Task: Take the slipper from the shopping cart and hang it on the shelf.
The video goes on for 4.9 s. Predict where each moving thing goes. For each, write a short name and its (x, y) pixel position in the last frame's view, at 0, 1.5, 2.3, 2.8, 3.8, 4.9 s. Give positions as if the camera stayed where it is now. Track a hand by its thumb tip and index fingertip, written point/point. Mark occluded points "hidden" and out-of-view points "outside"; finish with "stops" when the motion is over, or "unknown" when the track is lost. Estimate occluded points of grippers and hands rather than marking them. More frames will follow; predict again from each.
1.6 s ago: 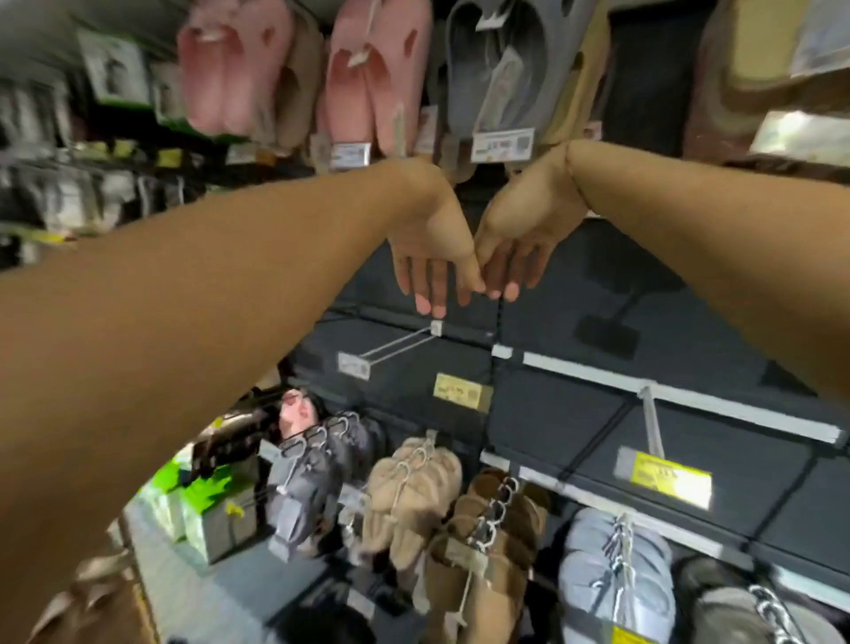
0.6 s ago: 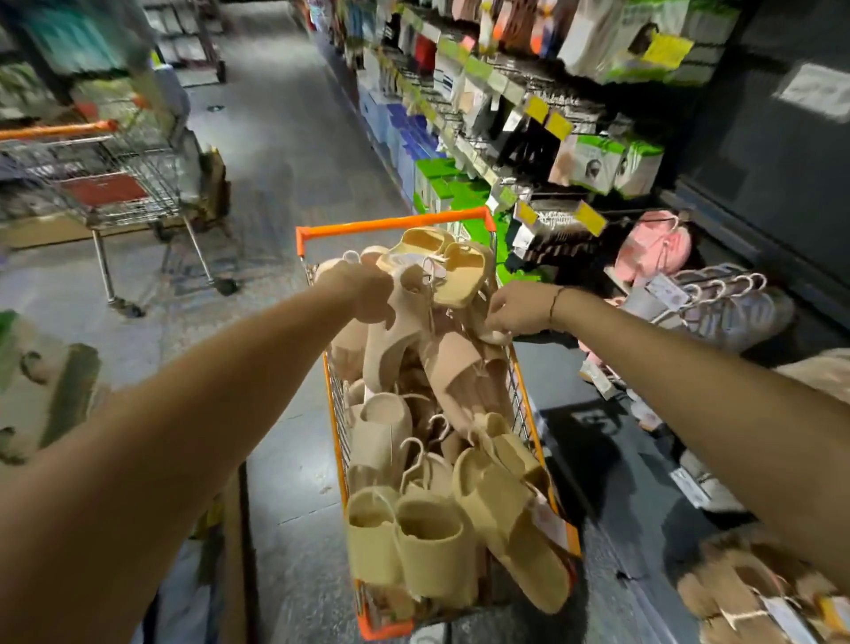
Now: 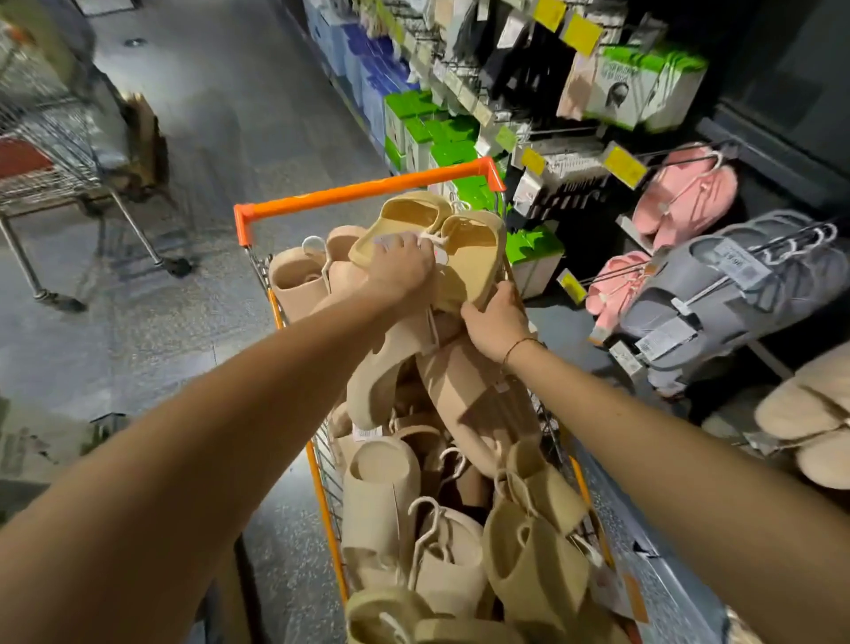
cream slipper pair with side cutouts on hanger: (394, 359) (329, 417) (363, 371) (379, 367) (443, 511) hidden
left hand: (433, 268)/(420, 246) (314, 279)/(335, 272) (368, 300)/(376, 297) (399, 305)/(403, 301) (484, 365)/(475, 390) unknown
right hand: (467, 304)/(494, 291) (444, 347)/(432, 343) (466, 259)/(459, 258) (464, 273)/(469, 260) (598, 331)/(673, 326) unknown

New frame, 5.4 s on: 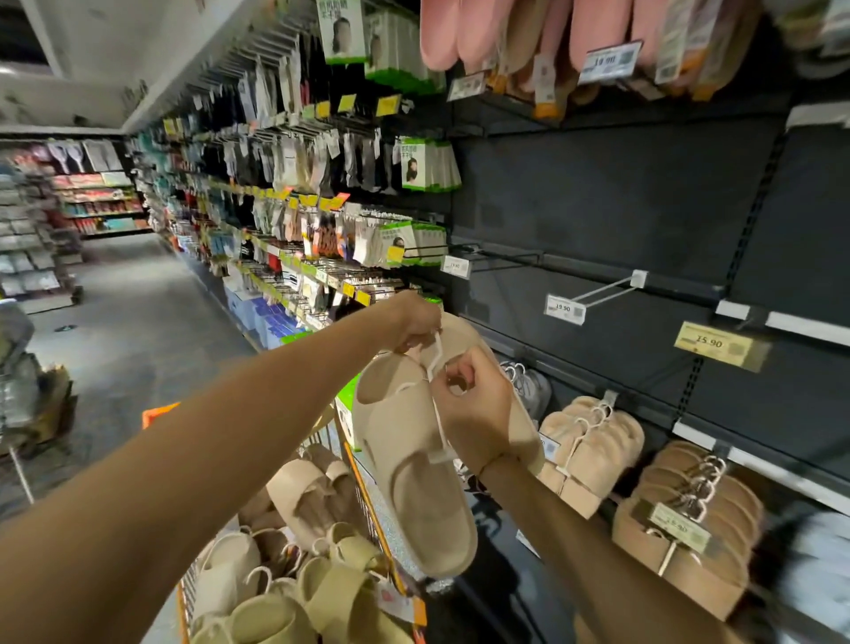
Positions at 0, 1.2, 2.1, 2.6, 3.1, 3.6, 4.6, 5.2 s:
cream slipper pair with side cutouts on hanger: (422, 451) outside hidden hidden hidden hidden hidden hidden
left hand: (428, 331)/(428, 340) outside unknown
right hand: (445, 374)/(464, 386) outside unknown

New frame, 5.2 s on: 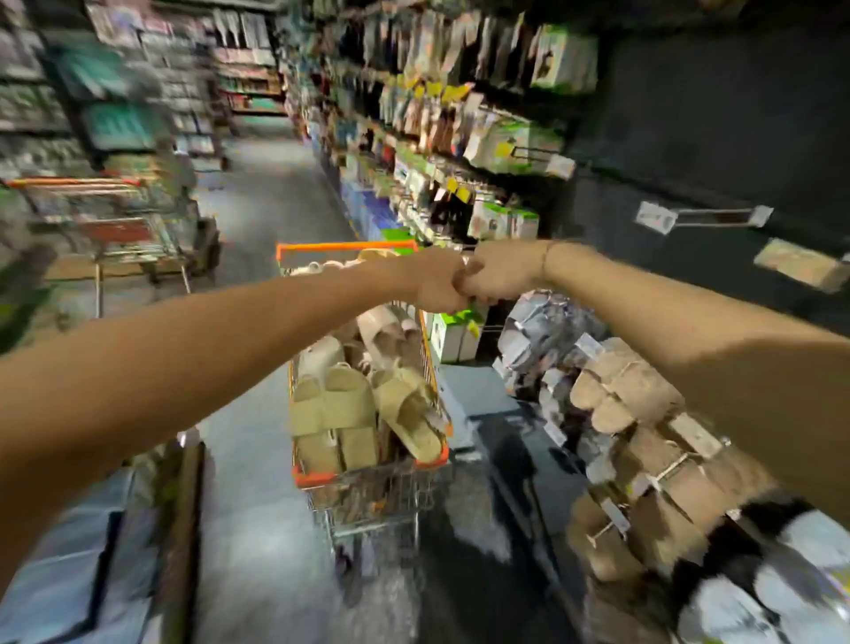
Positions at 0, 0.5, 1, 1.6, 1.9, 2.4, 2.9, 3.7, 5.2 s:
yellow slipper pair on hanger: (332, 418) (332, 418) (339, 407) (314, 383) (305, 331) (508, 337) outside hidden hidden
left hand: (454, 307)/(442, 306) (361, 358)/(354, 360) (315, 388)/(319, 383) (307, 369)/(312, 371) (328, 313)/(326, 319) (525, 301)/(525, 299) outside unknown
right hand: (461, 291)/(487, 310) (367, 359)/(375, 366) (336, 379)/(341, 383) (328, 374)/(331, 348) (337, 347)/(341, 335) (533, 322)/(522, 327) outside unknown

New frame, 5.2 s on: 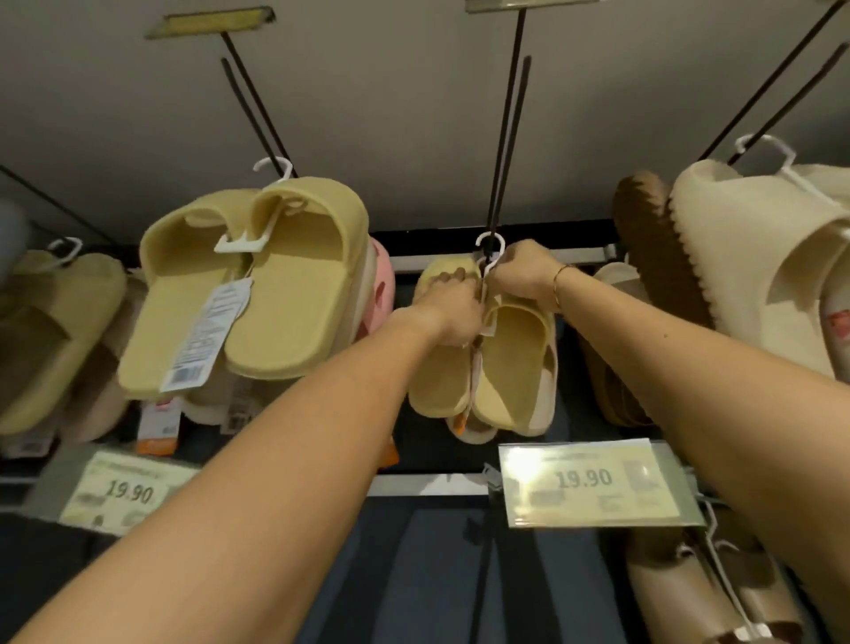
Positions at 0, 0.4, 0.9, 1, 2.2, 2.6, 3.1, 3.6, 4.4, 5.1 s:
yellow slipper pair on hanger: (482, 352) (366, 575) hidden hidden hidden hidden hidden hidden hidden hidden
left hand: (481, 306)/(478, 288) (305, 538)/(278, 531) unknown
right hand: (484, 274)/(489, 280) (294, 510)/(292, 549) unknown

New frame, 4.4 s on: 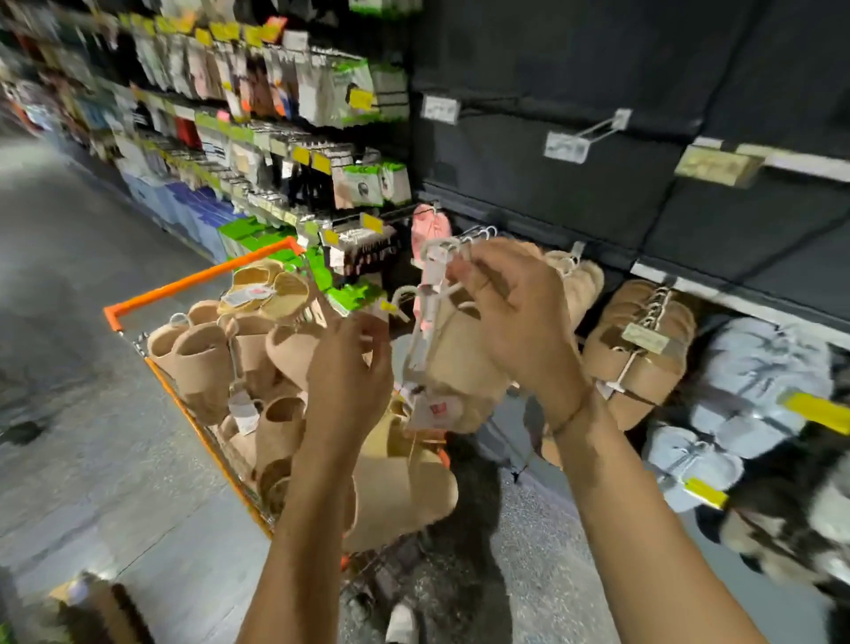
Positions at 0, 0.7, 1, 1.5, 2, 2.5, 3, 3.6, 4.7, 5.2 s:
beige slipper pair with red-logo tag on hanger: (432, 412) outside outside outside outside outside outside outside outside outside
left hand: (382, 329)/(386, 327) (707, 481)/(664, 474) (777, 576)/(702, 484) outside/(778, 609) (703, 511)/(729, 521) (722, 549)/(683, 495) (680, 611)/(696, 547) (724, 601)/(738, 547) outside outside
right hand: (459, 258)/(454, 277) outside outside outside outside outside outside outside outside outside

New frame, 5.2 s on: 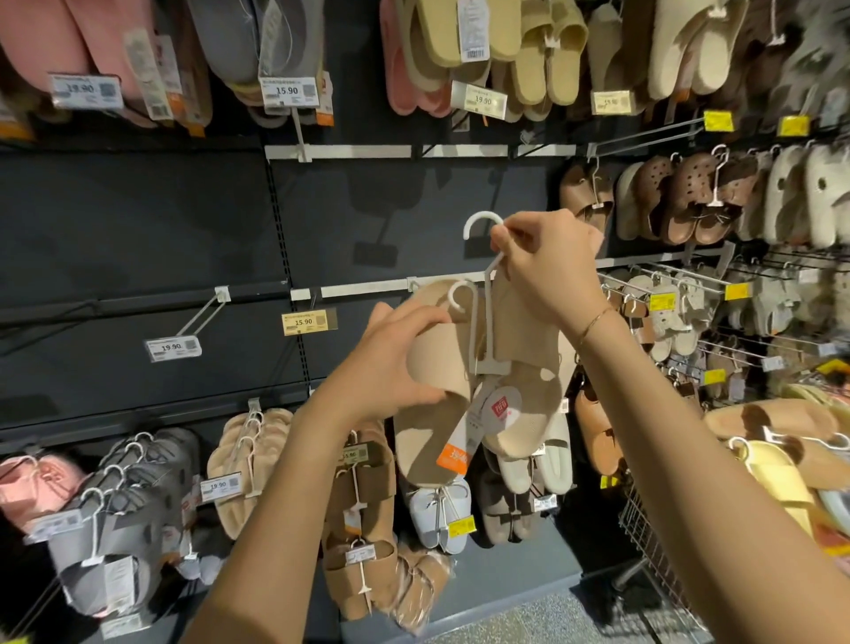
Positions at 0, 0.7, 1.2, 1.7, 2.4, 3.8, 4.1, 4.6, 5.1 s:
beige slipper pair with red-logo tag on hanger: (478, 378) (468, 353) (480, 389) (483, 408) (494, 399) (507, 403) (505, 404) (504, 405) (534, 400)
left hand: (449, 389)/(453, 322) (444, 323)/(414, 264) (474, 371)/(461, 297) (472, 404)/(467, 330) (483, 367)/(492, 291) (508, 314)/(505, 276) (507, 309)/(504, 272) (505, 311)/(505, 279) (528, 274)/(534, 281)
right hand: (500, 219)/(498, 245) (501, 255)/(494, 279) (507, 256)/(500, 280) (498, 284)/(489, 304) (507, 272)/(498, 289) (525, 261)/(513, 282) (525, 259)/(513, 275) (525, 258)/(511, 277) (555, 249)/(539, 264)

